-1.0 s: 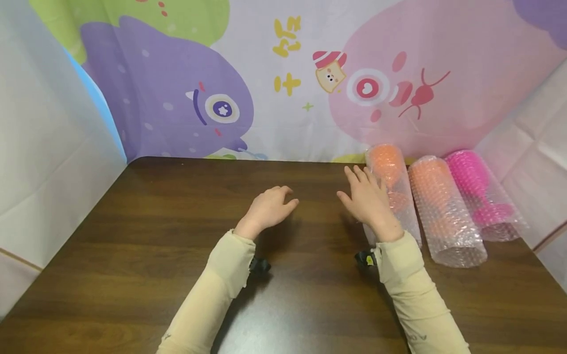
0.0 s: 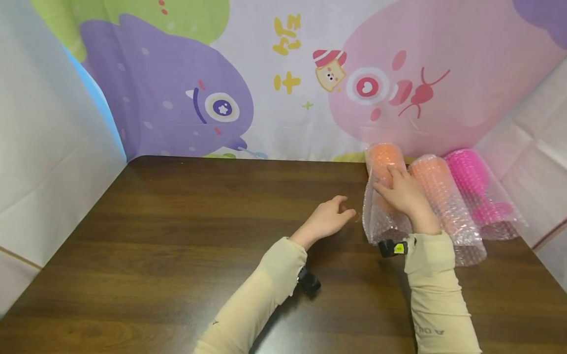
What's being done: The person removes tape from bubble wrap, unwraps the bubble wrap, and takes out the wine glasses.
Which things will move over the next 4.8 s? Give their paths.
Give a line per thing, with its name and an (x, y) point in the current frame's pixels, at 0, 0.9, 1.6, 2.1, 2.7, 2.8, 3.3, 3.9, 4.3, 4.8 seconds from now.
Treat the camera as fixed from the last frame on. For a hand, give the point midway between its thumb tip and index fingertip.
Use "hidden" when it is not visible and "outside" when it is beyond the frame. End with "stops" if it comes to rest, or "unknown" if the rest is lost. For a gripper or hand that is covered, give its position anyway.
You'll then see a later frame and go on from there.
orange plastic wine glass: (388, 172) (386, 175) (362, 181) (348, 183) (335, 185) (334, 186) (326, 189) (318, 194) (314, 197) (310, 204)
clear bubble wrap sheet: (387, 196) (384, 197) (360, 203) (349, 205) (336, 209) (335, 209) (324, 214) (314, 219) (311, 224) (308, 234)
left hand: (344, 201) (356, 203) (336, 201) (327, 199) (317, 197) (313, 196) (305, 199) (296, 201) (294, 204) (290, 212)
right hand: (374, 174) (386, 175) (363, 188) (351, 188) (339, 187) (337, 188) (330, 193) (321, 200) (318, 204) (316, 212)

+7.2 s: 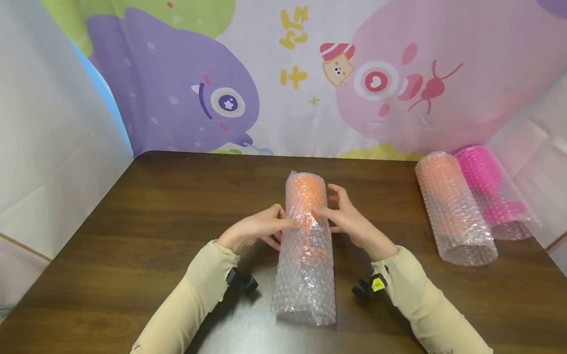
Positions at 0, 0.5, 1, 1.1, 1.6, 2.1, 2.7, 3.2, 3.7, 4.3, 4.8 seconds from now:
left hand: (289, 221) (289, 221) (291, 195) (295, 194) (296, 196) (296, 196) (297, 196) (296, 194) (296, 193) (295, 194) (300, 195)

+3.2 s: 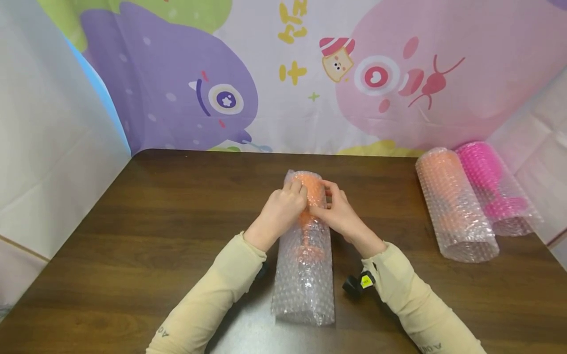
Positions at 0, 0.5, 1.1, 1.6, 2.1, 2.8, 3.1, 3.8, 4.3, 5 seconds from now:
left hand: (295, 192) (295, 190) (294, 192) (300, 193) (298, 192) (298, 190) (298, 191) (295, 182) (279, 170) (290, 174)

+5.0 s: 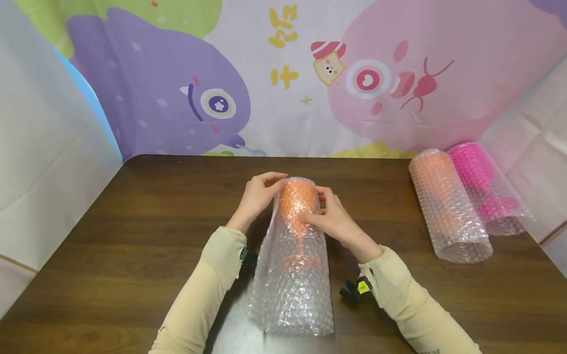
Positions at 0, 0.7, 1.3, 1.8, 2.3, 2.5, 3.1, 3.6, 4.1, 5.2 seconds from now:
clear bubble wrap sheet: (295, 256) (295, 256) (294, 257) (294, 258) (292, 260) (290, 259) (286, 261) (285, 261) stops
left hand: (284, 178) (285, 180) (281, 180) (276, 181) (273, 183) (272, 184) (269, 185) (267, 186) stops
right hand: (302, 200) (306, 181) (300, 184) stops

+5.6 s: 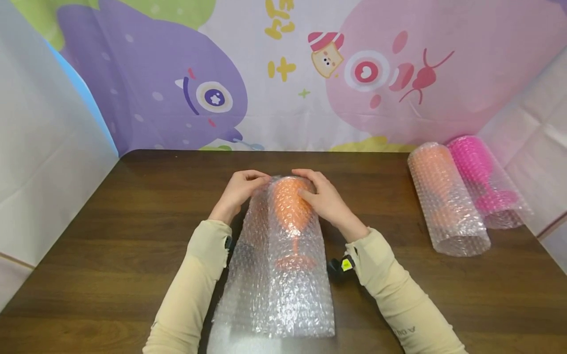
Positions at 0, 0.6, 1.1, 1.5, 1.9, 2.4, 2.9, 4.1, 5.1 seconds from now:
clear bubble wrap sheet: (279, 257) (278, 257) (277, 257) (275, 256) (276, 256) (277, 256) (276, 256) (272, 254) (268, 252)
left hand: (268, 179) (263, 177) (260, 177) (258, 176) (257, 177) (263, 176) (262, 177) (253, 173) (246, 171)
right hand: (293, 181) (292, 183) (292, 185) (288, 189) (286, 194) (290, 190) stops

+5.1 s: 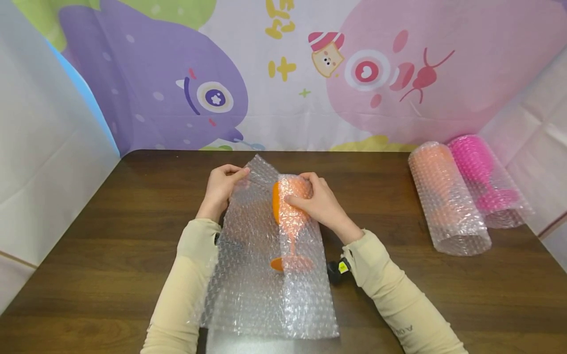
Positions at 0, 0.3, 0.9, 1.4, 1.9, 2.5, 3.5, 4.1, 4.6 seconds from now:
clear bubble wrap sheet: (269, 252) (268, 252) (266, 252) (264, 252) (263, 252) (261, 253) stops
left hand: (247, 171) (245, 171) (240, 171) (237, 173) (235, 175) (233, 176) (229, 176) stops
right hand: (291, 188) (291, 187) (292, 187) (293, 186) (293, 186) (295, 187) (301, 188) (304, 186) (306, 185)

